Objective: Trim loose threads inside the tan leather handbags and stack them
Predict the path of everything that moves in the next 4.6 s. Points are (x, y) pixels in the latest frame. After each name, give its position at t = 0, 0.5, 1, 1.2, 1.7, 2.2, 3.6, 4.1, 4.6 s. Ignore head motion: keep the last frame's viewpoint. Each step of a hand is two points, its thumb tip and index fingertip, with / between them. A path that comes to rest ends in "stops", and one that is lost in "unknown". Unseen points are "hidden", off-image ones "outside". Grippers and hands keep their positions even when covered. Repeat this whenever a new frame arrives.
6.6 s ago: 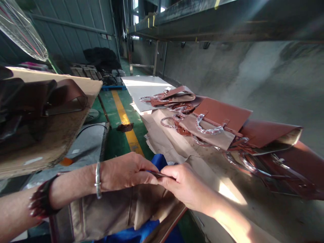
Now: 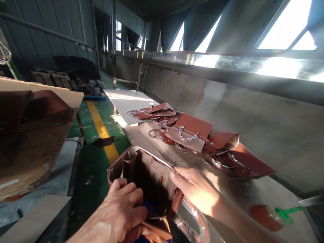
tan leather handbag with beige lining: (147, 186) (131, 197) (150, 204) (147, 200) (146, 203) (141, 201) (135, 197) (140, 195) (137, 193)
right hand: (169, 172)/(179, 189) (169, 181)/(168, 194) unknown

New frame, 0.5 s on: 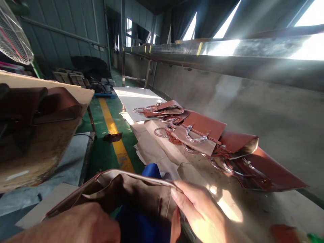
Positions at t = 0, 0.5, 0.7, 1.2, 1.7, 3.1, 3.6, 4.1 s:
tan leather handbag with beige lining: (129, 202) (151, 212) (147, 207) (146, 209) (141, 207) (134, 201) (140, 200) (137, 196)

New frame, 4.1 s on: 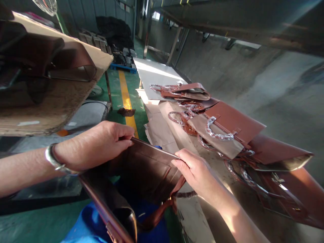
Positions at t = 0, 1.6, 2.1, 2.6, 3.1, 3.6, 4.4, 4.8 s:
tan leather handbag with beige lining: (137, 182) (156, 160) (154, 157) (150, 170) (141, 183) (139, 185) (133, 189) (137, 189)
right hand: (174, 160)/(175, 166) (167, 173)/(178, 178) (166, 171)/(179, 176) (166, 167)/(175, 171) (167, 168)/(180, 174) (169, 163)/(181, 175) (159, 162)/(169, 172) (159, 167)/(170, 168)

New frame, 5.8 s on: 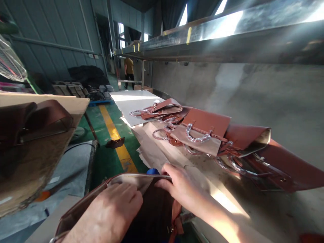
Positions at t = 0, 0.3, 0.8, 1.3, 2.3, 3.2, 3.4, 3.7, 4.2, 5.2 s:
tan leather handbag with beige lining: (144, 213) (144, 209) (136, 215) (130, 220) (130, 224) (127, 223) (128, 223) (129, 224) (128, 226) (127, 230)
left hand: (130, 202)/(140, 210) (129, 196)/(135, 204) (133, 181)/(134, 184) (130, 177)/(131, 180) (131, 190)/(128, 202) (126, 182)/(132, 180) (126, 182)/(131, 181) (127, 181)/(132, 180) (126, 180)/(131, 181) (123, 181)/(129, 183)
right hand: (158, 181)/(162, 179) (158, 183)/(162, 185) (156, 184)/(158, 180) (162, 180)/(164, 178) (166, 179)/(167, 179) (162, 180)/(163, 175) (162, 180)/(159, 173) (161, 179)/(159, 179) (160, 181)/(158, 185) (147, 190)/(156, 187)

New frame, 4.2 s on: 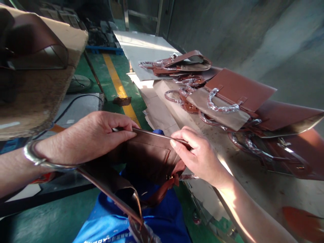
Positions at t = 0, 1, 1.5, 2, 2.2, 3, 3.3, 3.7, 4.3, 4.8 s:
tan leather handbag with beige lining: (137, 172) (135, 174) (133, 172) (138, 171) (135, 173) (138, 182) (134, 180) (134, 170) (136, 176) (133, 169)
left hand: (135, 132)/(140, 134) (132, 132)/(138, 136) (131, 134)/(134, 143) unknown
right hand: (174, 141)/(171, 144) (157, 146)/(168, 146) (158, 140)/(168, 141) (158, 138)/(168, 144) (158, 138)/(167, 145) (160, 147)/(170, 148) (146, 139)/(153, 144) (152, 139)/(161, 148) (150, 142)/(162, 150) (151, 139)/(165, 144)

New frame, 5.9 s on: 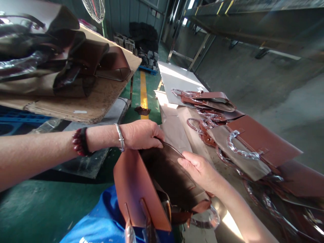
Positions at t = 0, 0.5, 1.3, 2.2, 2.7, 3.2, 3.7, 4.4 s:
tan leather handbag with beige lining: (157, 186) (156, 187) (157, 182) (151, 193) (174, 227) (169, 212) (154, 208) (146, 206)
right hand: (179, 159)/(185, 168) (170, 154)/(176, 162) (169, 144)/(172, 157) (187, 158)/(190, 184) unknown

